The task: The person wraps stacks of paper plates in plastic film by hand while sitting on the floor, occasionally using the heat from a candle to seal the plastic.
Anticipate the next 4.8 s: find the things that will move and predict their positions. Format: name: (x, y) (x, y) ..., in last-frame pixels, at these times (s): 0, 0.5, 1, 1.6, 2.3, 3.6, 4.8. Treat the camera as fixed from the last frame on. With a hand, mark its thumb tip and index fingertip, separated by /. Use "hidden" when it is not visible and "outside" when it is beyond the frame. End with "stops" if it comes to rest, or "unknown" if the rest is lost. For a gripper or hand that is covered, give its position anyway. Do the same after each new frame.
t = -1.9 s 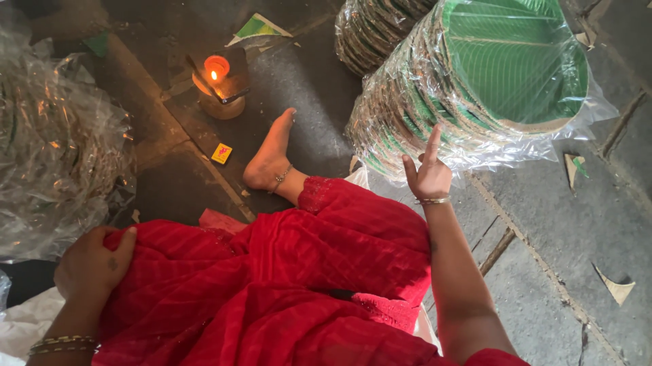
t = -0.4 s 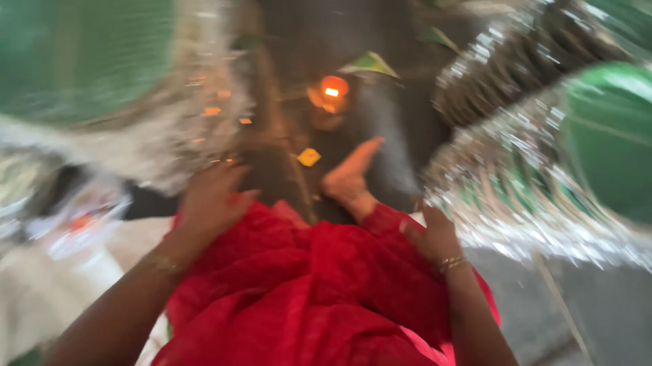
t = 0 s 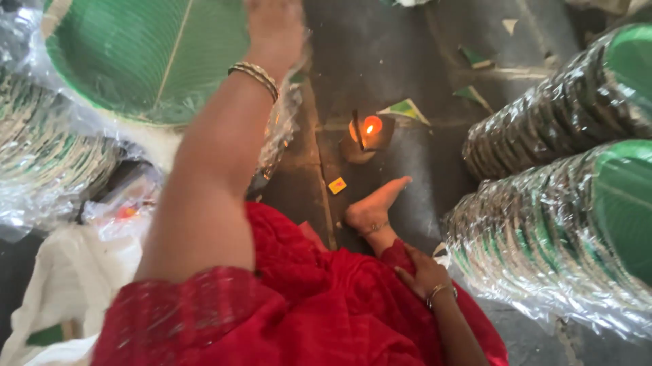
plastic-wrapped pack of green paper plates: (153, 46) (255, 131) (363, 221) (297, 227) (332, 247) (334, 214) (299, 202)
right hand: (397, 268)/(407, 242) (396, 249)/(413, 211) (420, 260)/(418, 254) (382, 304)/(383, 299) (434, 335)/(422, 317) (390, 207)/(370, 207) (331, 252)/(333, 221)

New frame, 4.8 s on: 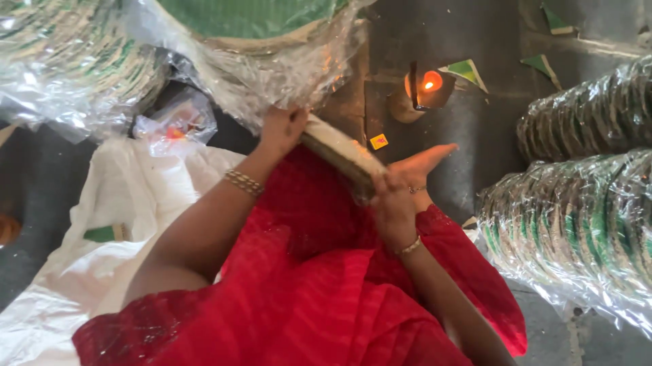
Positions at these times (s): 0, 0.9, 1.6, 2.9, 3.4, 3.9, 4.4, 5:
plastic-wrapped pack of green paper plates: (341, 155) (378, 192) (358, 137) (361, 158) (603, 174) outside outside outside
tall stack of wrapped plate packs: (576, 229) (576, 229) (576, 229) (576, 229) (576, 229) (576, 229) (576, 229) (637, 271)
left hand: (304, 113)/(300, 113) (392, 211)/(399, 197) (408, 87)/(400, 89) (353, 148)/(371, 140) (539, 162)/(571, 109) (343, 183)/(342, 166) (311, 184)/(297, 168) (303, 193)/(290, 182)
right hand: (367, 206)/(374, 177) (422, 183)/(401, 184) (414, 191)/(394, 188) (396, 216)/(413, 191) (520, 238)/(530, 226) (619, 257)/(640, 247) outside outside

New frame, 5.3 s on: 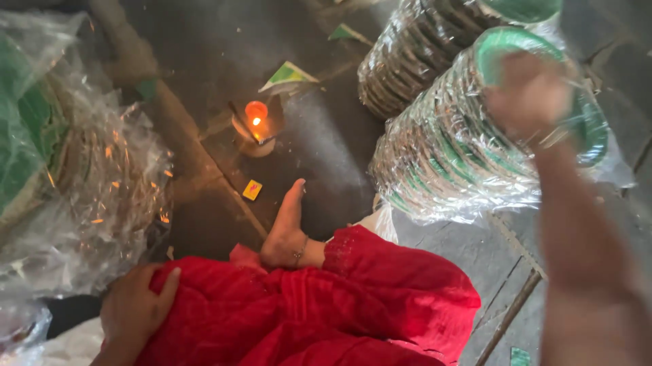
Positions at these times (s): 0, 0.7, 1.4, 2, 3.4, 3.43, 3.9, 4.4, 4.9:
plastic-wrapped pack of green paper plates: (545, 94) (569, 90) (580, 29) hidden (494, 41) (494, 41) (494, 41) (494, 41) hidden
tall stack of wrapped plate packs: (474, 142) (497, 127) (511, 99) (428, 130) stops
plastic-wrapped pack of green paper plates: (22, 132) (22, 132) (22, 132) (22, 132) (182, 254) (179, 258) (173, 249) (165, 256) (176, 247)
left hand: (175, 274)/(159, 271) (160, 267)/(148, 262) (87, 297)/(81, 290) (147, 241)/(139, 215) (63, 292)/(54, 274) (62, 302)/(56, 284) (89, 300)/(87, 295) (13, 290)/(12, 273) (153, 245)/(164, 237)
right hand: (476, 111)/(499, 83) (404, 190)/(412, 192) (433, 161)/(438, 174) (299, 274)/(281, 250) (285, 263)/(288, 259) (278, 275)/(282, 268) (289, 276)/(249, 274) (299, 279)/(272, 280) (220, 267)/(201, 208)

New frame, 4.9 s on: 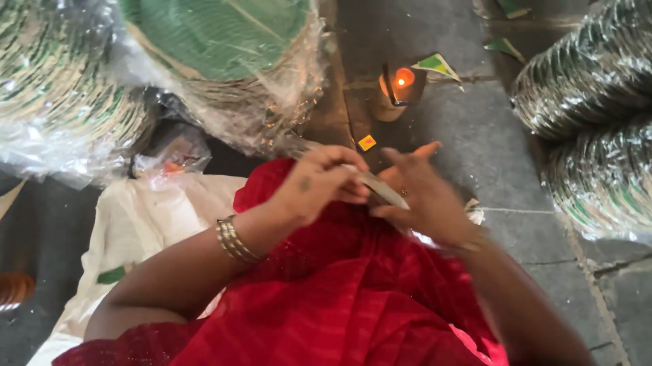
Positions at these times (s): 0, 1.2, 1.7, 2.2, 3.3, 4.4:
plastic-wrapped pack of green paper plates: (357, 178) (360, 164) (355, 193) (330, 171) (344, 167) (319, 185)
left hand: (349, 167)/(359, 165) (368, 91)/(361, 95) (355, 140)/(345, 138) (301, 127)/(294, 129) (379, 145)/(371, 142) (342, 183)/(338, 169)
right hand: (383, 209)/(393, 156) (415, 162)/(398, 165) (409, 139)/(389, 134) (361, 225)/(370, 187) (393, 162)/(382, 170) (349, 219)/(346, 204)

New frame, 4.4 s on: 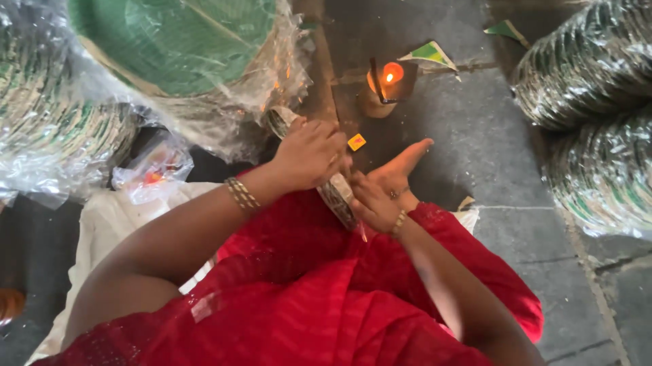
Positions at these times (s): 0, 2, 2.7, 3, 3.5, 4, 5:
plastic-wrapped pack of green paper plates: (321, 173) (558, 263) stops
plastic-wrapped pack of green paper plates: (173, 30) hidden (330, 193) (326, 184) (322, 180) (335, 156) (360, 149)
right hand: (353, 204)/(349, 190) (375, 218)/(405, 159) (406, 237)/(393, 229) (405, 243)/(392, 236) (421, 244)/(421, 238) (341, 175)/(346, 151) (421, 164)/(405, 157)

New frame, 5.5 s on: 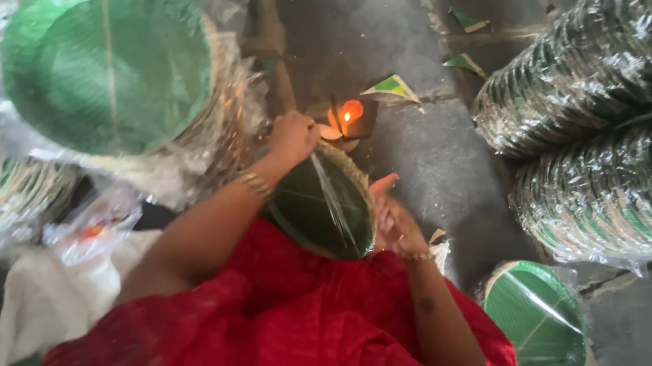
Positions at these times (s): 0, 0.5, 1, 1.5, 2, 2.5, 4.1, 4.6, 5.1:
plastic-wrapped pack of green paper plates: (321, 200) (284, 234) (277, 210) (291, 243) (307, 190) (293, 189) (538, 356) (523, 316) (523, 316)
plastic-wrapped pack of green paper plates: (107, 69) (107, 69) (107, 69) (107, 69) (107, 69) (107, 69) (107, 69) (77, 87) hidden
left hand: (315, 129)/(310, 129) (257, 179)/(253, 179) (294, 226)/(262, 181) (309, 244)/(309, 229) (324, 126)/(319, 129) (311, 119)/(304, 120) (356, 161)/(356, 143) (208, 25)/(198, 7) unknown
right hand: (388, 205)/(377, 202) (306, 238)/(299, 207) (358, 206)/(336, 184) (325, 229)/(316, 219) (370, 211)/(353, 205) (357, 215)/(340, 203) (525, 345)/(532, 334) unknown

